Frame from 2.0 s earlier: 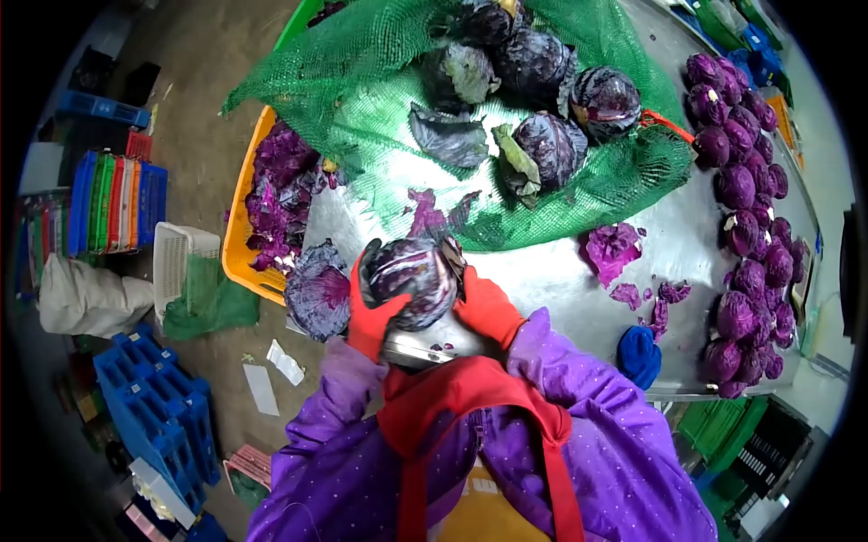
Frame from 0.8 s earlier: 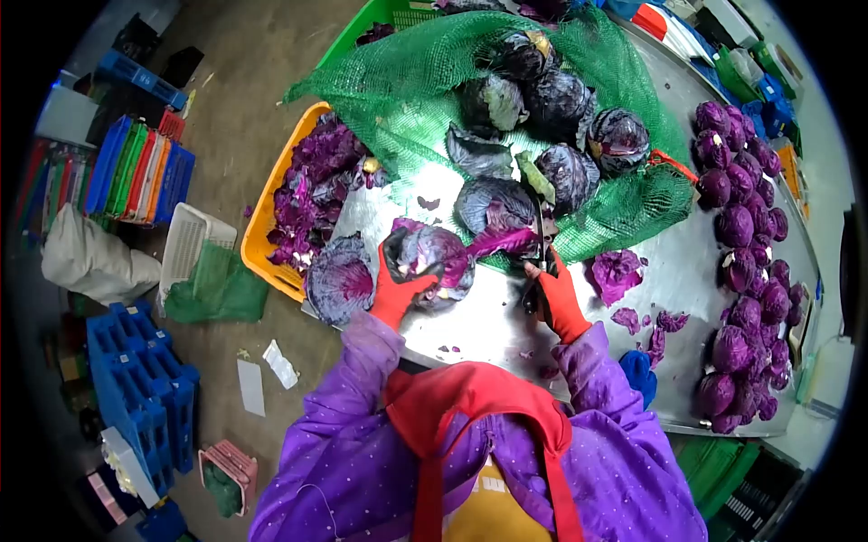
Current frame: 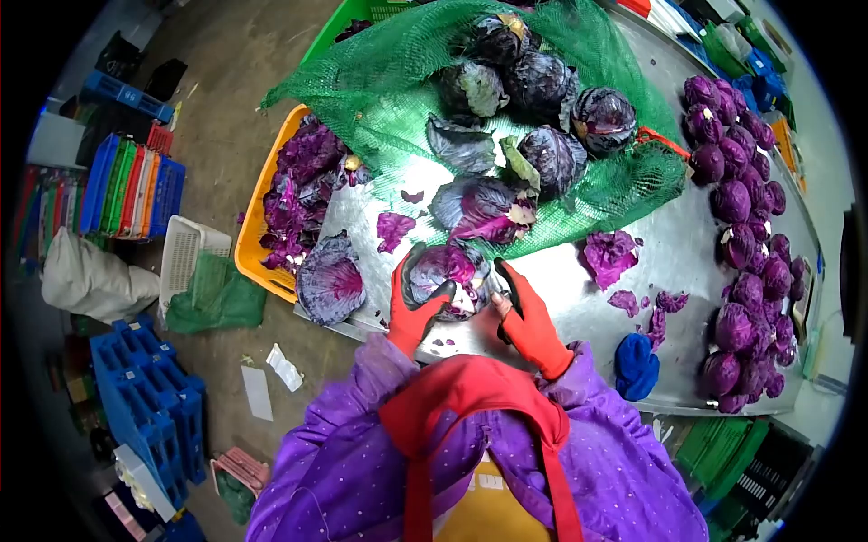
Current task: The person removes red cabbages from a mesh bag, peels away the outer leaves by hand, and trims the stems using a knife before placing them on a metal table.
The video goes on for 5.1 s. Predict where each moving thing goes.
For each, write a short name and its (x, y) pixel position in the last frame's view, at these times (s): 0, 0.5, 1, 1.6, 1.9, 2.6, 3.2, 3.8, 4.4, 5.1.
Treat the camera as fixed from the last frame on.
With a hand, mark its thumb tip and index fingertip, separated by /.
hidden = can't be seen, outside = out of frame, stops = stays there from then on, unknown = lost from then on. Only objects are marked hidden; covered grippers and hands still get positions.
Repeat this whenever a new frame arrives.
red cabbage: (446, 279) (443, 281) (468, 281) (482, 271) (484, 278) (460, 281) (463, 279) (456, 281) (469, 271) (472, 254)
curved knife: (496, 282) (524, 246) (515, 282) (511, 275) (542, 260) (500, 264) (519, 279) (521, 256) (510, 262) (491, 237)
left hand: (452, 292)/(416, 248) (441, 297)/(411, 257) (465, 309)/(425, 265) (490, 294)/(447, 248) (490, 303)/(443, 256) (470, 310)/(423, 256) (475, 311)/(435, 248) (435, 309)/(416, 247) (473, 312)/(441, 236) (481, 283)/(443, 224)
right hand: (494, 300)/(502, 263) (525, 255)/(520, 240) (508, 318)/(516, 284) (511, 291)/(522, 267) (541, 273)/(532, 271) (482, 297)/(510, 253) (516, 292)/(513, 284) (511, 273)/(514, 243) (510, 289)/(515, 246) (499, 250)/(497, 221)

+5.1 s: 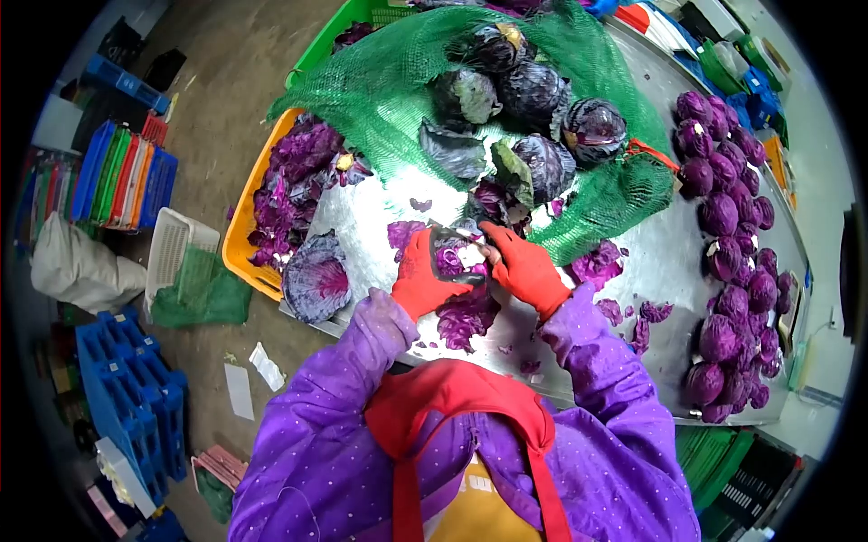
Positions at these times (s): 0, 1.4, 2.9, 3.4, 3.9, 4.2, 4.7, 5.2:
red cabbage: (458, 257) (452, 269) (463, 282) (438, 293) (429, 299) (413, 312) (409, 289) (403, 283)
curved knife: (477, 241) (467, 246) (508, 238) (513, 221) (452, 262) (467, 253) (447, 281) (501, 321)
left hand: (466, 286)/(431, 227) (474, 296)/(423, 246) (469, 316)/(449, 251) (445, 329)/(407, 267) (445, 326)/(402, 268) (423, 335)/(378, 276) (374, 286)/(385, 269) (358, 277)/(383, 264)
right hand: (485, 255)/(485, 225) (470, 273)/(470, 242) (497, 253)/(502, 233) (507, 250)/(519, 220) (455, 285)/(451, 268) (462, 265)/(468, 247) (447, 314)/(448, 274) (495, 348)/(486, 332)

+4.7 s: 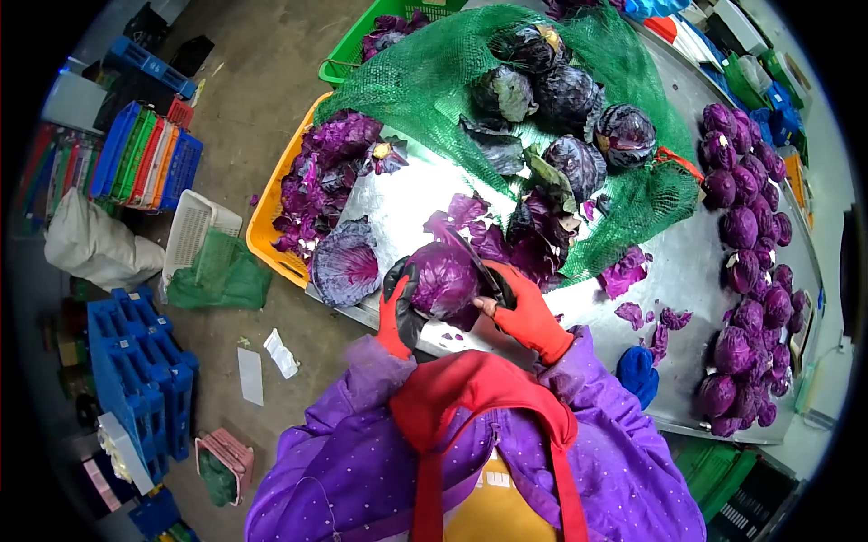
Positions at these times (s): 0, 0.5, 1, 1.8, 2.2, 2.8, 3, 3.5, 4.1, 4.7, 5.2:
red cabbage: (442, 278) (435, 272) (450, 265) (457, 261) (464, 256) (459, 271) (461, 271) (465, 263) (475, 266) (436, 298) (462, 318)
curved knife: (481, 271) (531, 315) (496, 258) (532, 238) (499, 243) (575, 244) (561, 257) (507, 265) (529, 218) (586, 210) (499, 277)
left hand: (407, 273)/(418, 257) (390, 263)/(416, 253) (400, 266)/(456, 260) (466, 276)/(437, 229) (447, 261)/(429, 232) (408, 261)/(443, 248) (408, 255)/(457, 241) (427, 253)/(465, 245) (450, 264)/(458, 253) (382, 269)/(436, 256) (439, 263)/(487, 274)
right hand: (480, 304)/(483, 265) (524, 341)/(515, 326) (474, 296)/(488, 234) (515, 255)/(509, 253) (480, 263)/(496, 227) (561, 268)/(559, 255) (543, 280)/(543, 253) (500, 291)/(511, 250) (531, 231)/(529, 233) (579, 222)/(587, 203) (511, 298)/(501, 276)

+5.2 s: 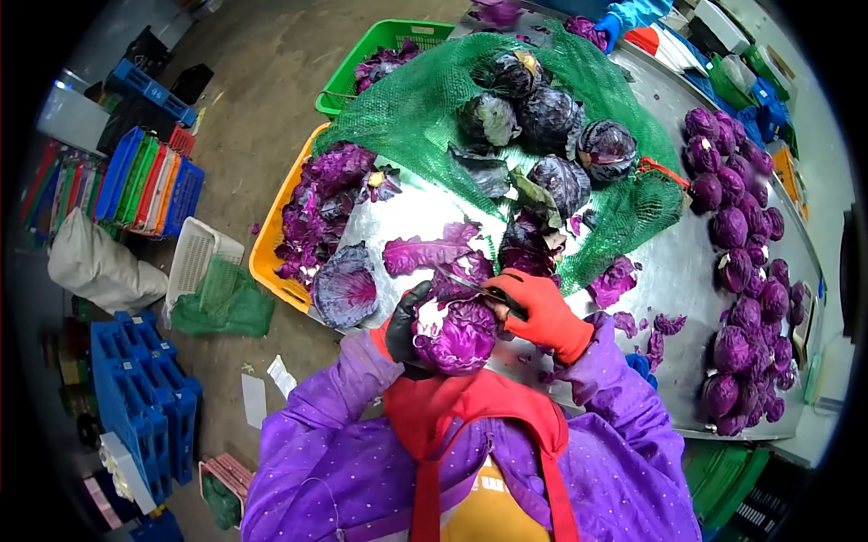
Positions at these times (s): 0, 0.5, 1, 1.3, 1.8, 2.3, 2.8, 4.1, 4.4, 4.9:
red cabbage: (454, 332) (454, 317) (452, 321) (440, 301) (470, 291) (470, 282) (473, 293) (661, 282) (763, 301) hidden
curved knife: (486, 291) (518, 263) (526, 269) (547, 254) (531, 261) (564, 256) (542, 254) (695, 362) (687, 414) (678, 411)
left hand: (431, 281)/(476, 290) (419, 281)/(457, 281) (418, 300)/(446, 276) (415, 267)/(449, 263) (409, 293)/(446, 258) (454, 310)/(433, 242) (462, 342)/(443, 252) (653, 268)/(657, 260) (767, 282)/(766, 293) (762, 311)/(757, 306)
right hand: (498, 310)/(488, 290) (506, 288)/(505, 263) (517, 283)/(513, 279) (532, 274)/(537, 251) (505, 301)/(502, 257) (538, 273)/(532, 269) (526, 281)/(520, 262) (690, 365)/(680, 350) (686, 410)/(679, 403) (674, 415)/(663, 405)

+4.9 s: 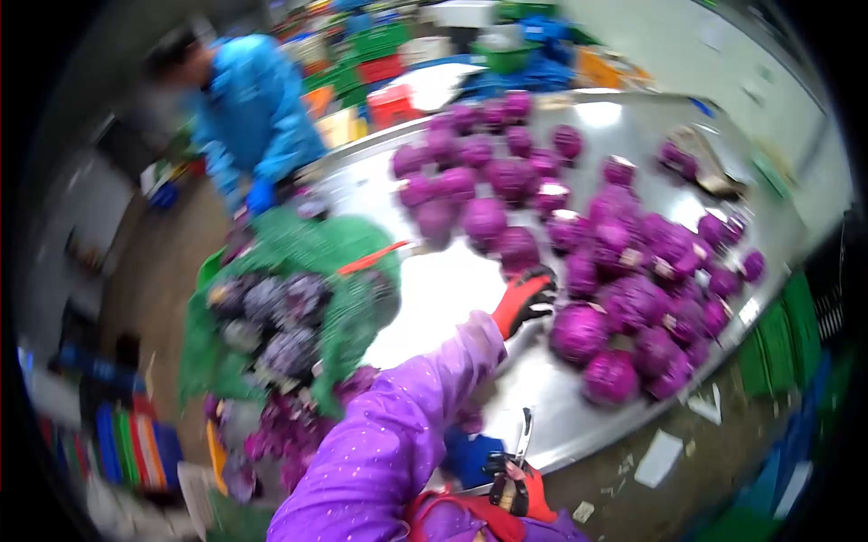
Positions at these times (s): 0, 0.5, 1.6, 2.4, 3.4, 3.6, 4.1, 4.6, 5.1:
curved knife: (521, 454) (391, 440) (357, 447) (329, 447) (305, 450) (336, 419) (303, 440) (306, 429) (312, 438)
red cabbage: (292, 354) (292, 354) (275, 440) (306, 447) (291, 460) (301, 461) (300, 464) (302, 470) (302, 474)
left hand: (543, 279)/(548, 272) (332, 454)/(319, 428) (285, 467)/(269, 424) (321, 460)/(280, 440) (297, 466)/(275, 453) (306, 466)/(277, 450) (305, 471)/(280, 457) (299, 475)/(277, 462) (298, 476)/(284, 459)
right hand: (509, 465)/(494, 460) (384, 453)/(379, 447) (348, 463)/(352, 456) (332, 456)/(333, 444) (312, 462)/(300, 435) (334, 437)/(334, 416) (299, 459)/(305, 443) (303, 445)/(312, 441) (311, 449)/(314, 434)

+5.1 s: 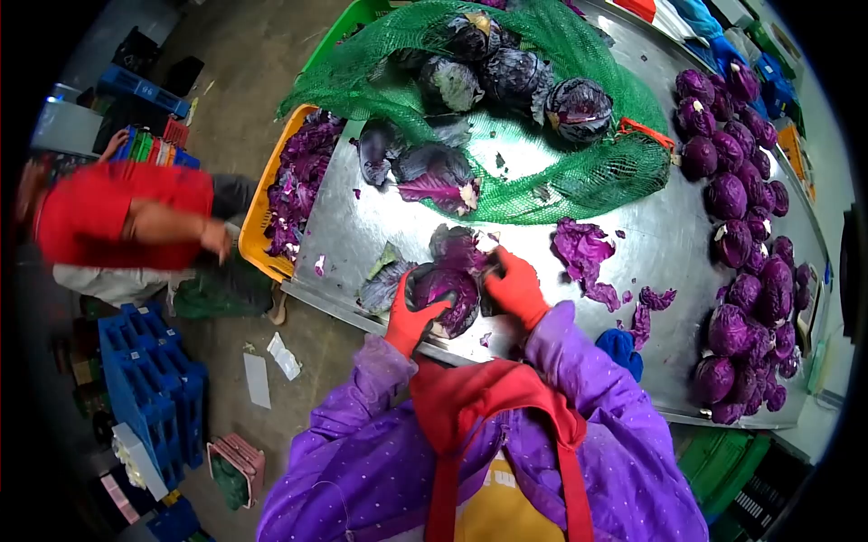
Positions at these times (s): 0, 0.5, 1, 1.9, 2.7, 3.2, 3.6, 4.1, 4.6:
curved knife: (494, 262) (507, 290) (506, 274) (540, 261) (492, 258) (541, 226) (504, 268) (516, 232) (508, 267)
red cabbage: (443, 298) (481, 283) (487, 281) (477, 276) (486, 259) (492, 256) (467, 278) (470, 282) (451, 281)
left hand: (449, 303)/(429, 269) (452, 274)/(481, 268) (471, 275)/(482, 266) (488, 299)/(452, 249) (496, 286)/(480, 236) (488, 278)/(474, 228) (462, 317)/(445, 252) (469, 317)/(449, 245) (464, 309)/(432, 247)
right hand: (487, 276)/(494, 257) (507, 312)/(515, 274) (512, 293)/(521, 265) (521, 277)/(543, 235) (510, 276)/(501, 250) (531, 243)/(532, 241) (483, 296)/(499, 248) (505, 249)/(507, 253) (493, 288)/(509, 251)

